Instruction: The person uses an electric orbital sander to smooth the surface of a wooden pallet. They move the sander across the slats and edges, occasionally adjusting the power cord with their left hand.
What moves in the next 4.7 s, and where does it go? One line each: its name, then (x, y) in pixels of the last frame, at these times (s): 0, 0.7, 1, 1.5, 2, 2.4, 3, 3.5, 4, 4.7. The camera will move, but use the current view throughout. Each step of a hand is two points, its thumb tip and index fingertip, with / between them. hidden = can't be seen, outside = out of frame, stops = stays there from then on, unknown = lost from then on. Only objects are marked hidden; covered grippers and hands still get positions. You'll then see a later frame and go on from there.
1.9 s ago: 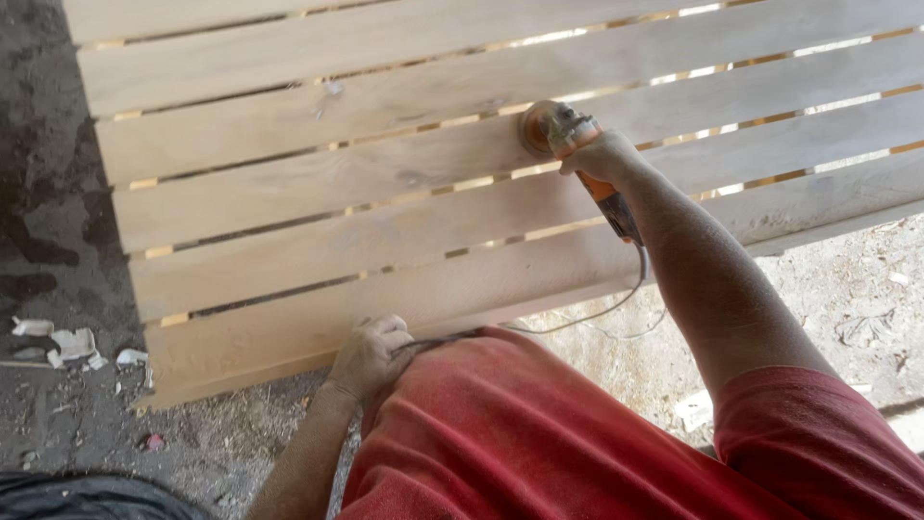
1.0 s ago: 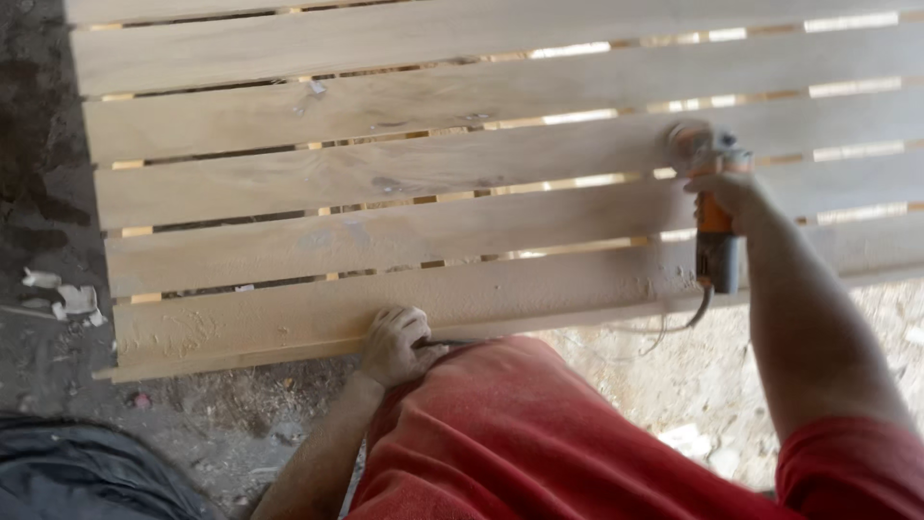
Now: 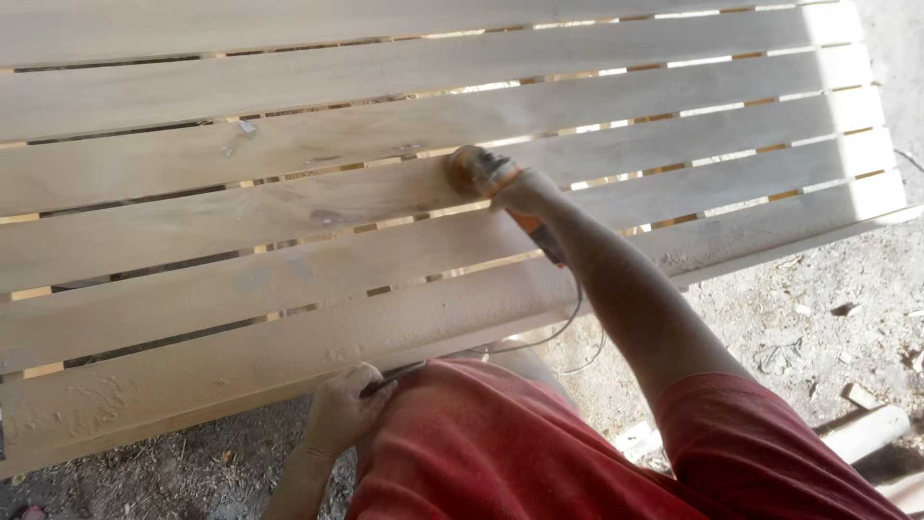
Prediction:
orange electric sander: (508, 194) (756, 149) (752, 157) (587, 172) (367, 191) (264, 177) (516, 136) (353, 152) (296, 155) (297, 151)
sander power cord: (520, 345) (766, 256) (752, 266) (675, 321) (559, 340) (480, 351) (585, 330) (512, 297) (478, 281) (494, 275)
left hand: (395, 383)/(380, 382) (645, 311)/(630, 309) (622, 326)/(607, 326) (540, 364)/(526, 368) (448, 443)/(443, 449) (424, 478)/(422, 482) (455, 456)/(452, 461) (348, 335)/(331, 347) (362, 307)/(348, 324) (358, 305)/(349, 326)
right hand: (480, 205)/(476, 182) (739, 152)/(748, 148) (733, 157)/(736, 149) (575, 193)/(572, 174) (359, 219)/(355, 195) (262, 209)/(247, 192) (512, 162)/(505, 144) (362, 180)/(352, 163) (306, 179)/(291, 158) (329, 182)/(308, 170)

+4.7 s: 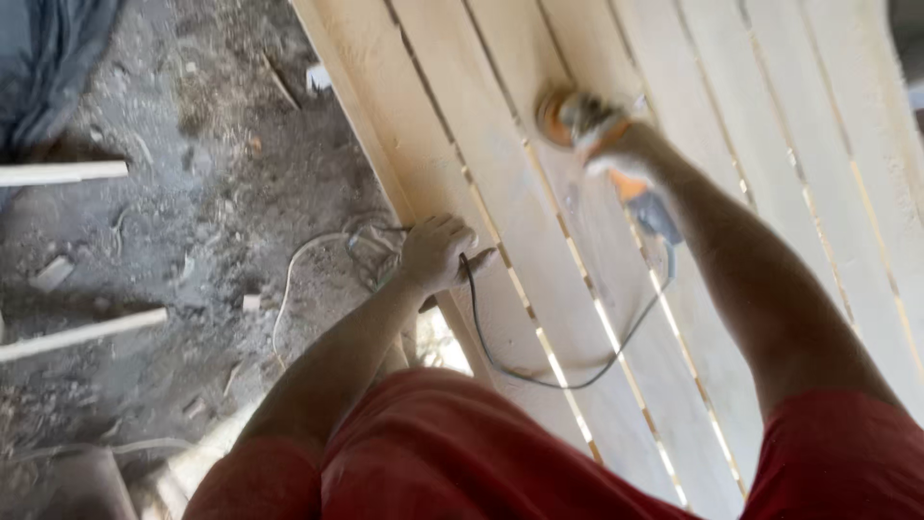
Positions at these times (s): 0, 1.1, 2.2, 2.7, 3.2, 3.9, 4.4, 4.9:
orange electric sander: (612, 156) (634, 201) outside (579, 167) (631, 414) (522, 221) (471, 156) (528, 330)
sander power cord: (563, 386) (562, 411) (462, 241) (462, 335) (495, 444) (390, 276) (390, 235) (419, 366)
left hand: (493, 251)/(465, 245) (499, 250)/(468, 245) (373, 218)/(359, 225) (367, 218)/(336, 219) (388, 272)/(362, 274) (319, 191)/(341, 182) (402, 113)/(461, 75) (486, 296)/(554, 300)
right hand: (589, 190)/(593, 169) (607, 213)/(616, 198) outside (554, 172)/(568, 157) (611, 399)/(627, 397) (504, 200)/(510, 198) (466, 151)/(473, 154) (529, 305)/(530, 315)

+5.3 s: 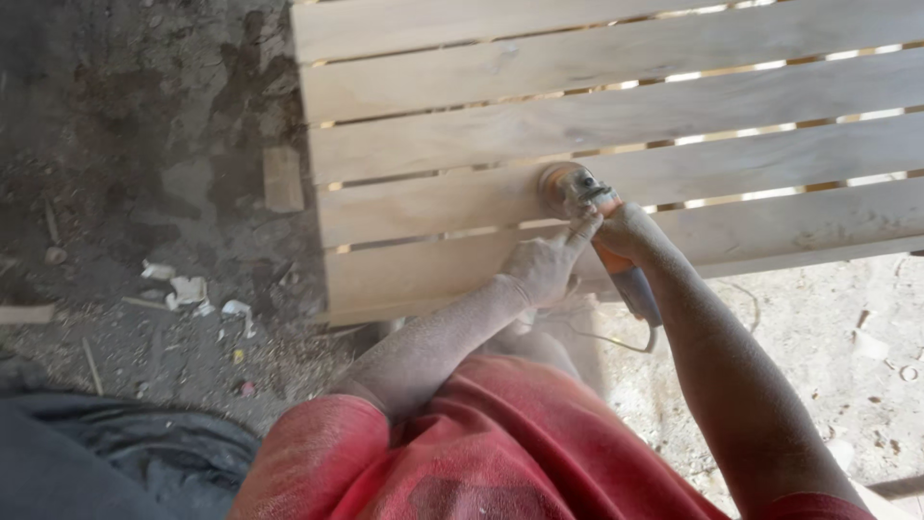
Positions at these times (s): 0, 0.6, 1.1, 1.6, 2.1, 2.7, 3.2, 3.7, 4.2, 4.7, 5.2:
orange electric sander: (606, 231) (372, 264) (521, 269) (679, 250) (558, 263) (394, 259) (463, 247) (598, 227) (695, 229) (533, 232) (391, 231)
sander power cord: (606, 339) (407, 368) (512, 379) (657, 350) (547, 383) (429, 371) (472, 358) (582, 340) (638, 343) (538, 343) (434, 332)
left hand: (577, 279)/(592, 205) (333, 330)/(319, 263) (455, 328)/(481, 261) (629, 301)/(672, 238) (517, 311)/(537, 242) (331, 330)/(316, 264) (408, 312)/(417, 248) (551, 281)/(574, 213) (656, 251)/(698, 196) (483, 290)/(481, 216) (346, 306)/(317, 234)
right hand: (577, 220)/(589, 219) (348, 265)/(372, 260) (497, 277)/(519, 265) (649, 252)/(665, 246) (534, 261)/(546, 262) (378, 266)/(391, 255) (443, 257)/(466, 243) (570, 238)/(592, 229) (676, 211)/(681, 219) (507, 238)/(516, 226) (378, 246)/(392, 234)

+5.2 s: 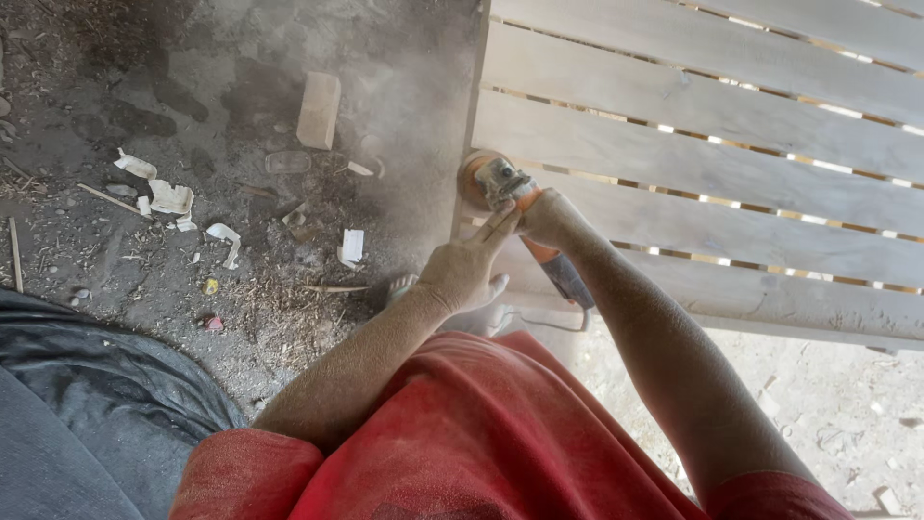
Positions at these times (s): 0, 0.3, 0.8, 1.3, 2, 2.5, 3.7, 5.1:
orange electric sander: (527, 217) (575, 226) (696, 258) (757, 282) (532, 212) (645, 248) (714, 249) (897, 290)
sander power cord: (546, 325) (576, 334) (669, 356) (686, 373) (570, 320) (651, 343) (733, 343) (899, 370)
left hand: (504, 283)/(510, 207) (543, 285)/(564, 215) (683, 299)/(727, 240) (727, 285)/(779, 254) (518, 282)/(522, 207) (630, 300)/(665, 233) (729, 311)/(744, 249) (903, 339)/outside
right hand: (510, 228)/(524, 220) (549, 237)/(563, 227) (677, 263)/(689, 259) (737, 259)/(736, 260) (509, 229)/(523, 212) (625, 254)/(638, 241) (697, 256)/(704, 255) (881, 296)/(878, 290)

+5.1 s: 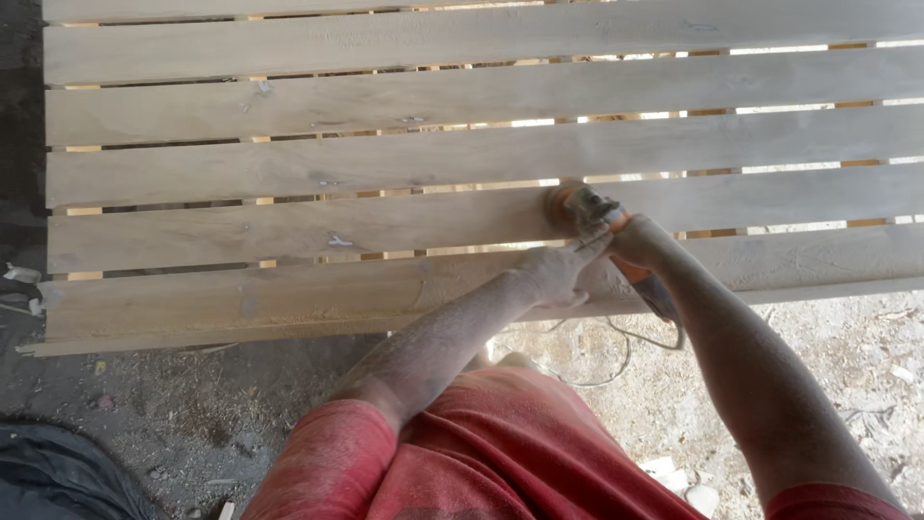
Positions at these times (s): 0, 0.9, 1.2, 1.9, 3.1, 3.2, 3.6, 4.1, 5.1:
orange electric sander: (615, 238) (412, 249) (368, 264) (649, 260) (385, 245) (362, 252) (511, 264) (742, 270) (564, 242)
sander power cord: (638, 337) (469, 335) (437, 349) (681, 331) (496, 343) (477, 340) (579, 329) (774, 356) (651, 319)
left hand: (583, 300)/(605, 233) (382, 323)/(354, 257) (350, 333)/(307, 271) (633, 345)/(642, 276) (371, 321)/(313, 272) (358, 314)/(291, 274) (530, 346)/(508, 276) (813, 339)/(857, 276) (610, 310)/(586, 249)
right hand: (592, 250)/(603, 242) (387, 264)/(404, 248) (345, 283)/(358, 272) (631, 277)/(643, 264) (382, 265)/(387, 247) (354, 278)/(361, 259) (499, 272)/(504, 269) (730, 270)/(731, 266) (555, 249)/(564, 249)

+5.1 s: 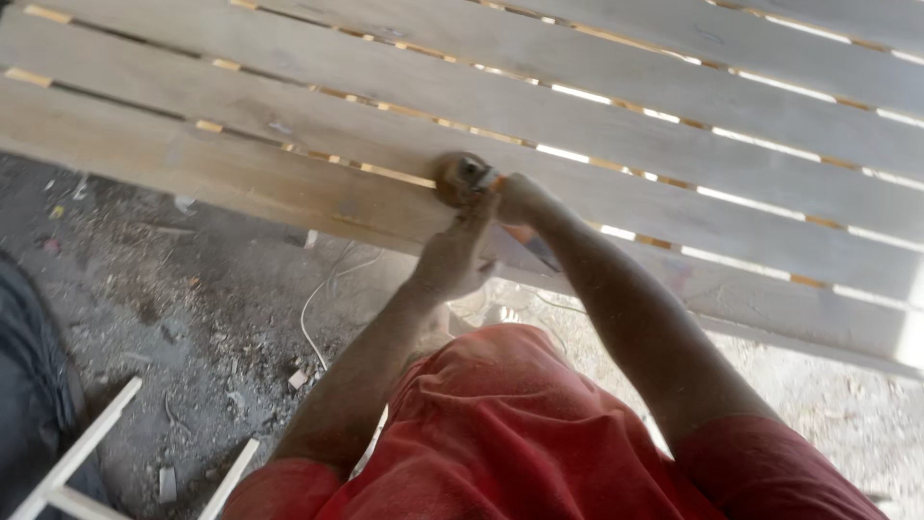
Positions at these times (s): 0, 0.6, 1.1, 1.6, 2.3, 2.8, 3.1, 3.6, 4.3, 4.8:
orange electric sander: (497, 202) (649, 247) (842, 305) (761, 271) (471, 177) (621, 237) (634, 238) (469, 190) (569, 228) (446, 183)
sander power cord: (556, 303) (631, 341) (754, 386) (698, 368) (501, 303) (606, 338) (577, 349) (485, 291) (528, 332) (457, 292)
left hand: (500, 265)/(485, 186) (631, 300)/(665, 237) (819, 334)/(867, 292) (510, 250)/(500, 217) (345, 201)/(329, 186) (323, 185)/(302, 166) (323, 183)/(302, 161) (320, 184)/(300, 166) (323, 177)/(299, 160) (323, 177)/(297, 161)
right hand: (485, 205)/(496, 210) (631, 241)/(637, 242) (824, 281)/(816, 286) (731, 263)/(740, 247) (448, 188)/(462, 165) (596, 237)/(613, 230) (608, 229)/(623, 224) (442, 197)/(455, 184) (540, 229)/(551, 216) (426, 195)/(443, 174)

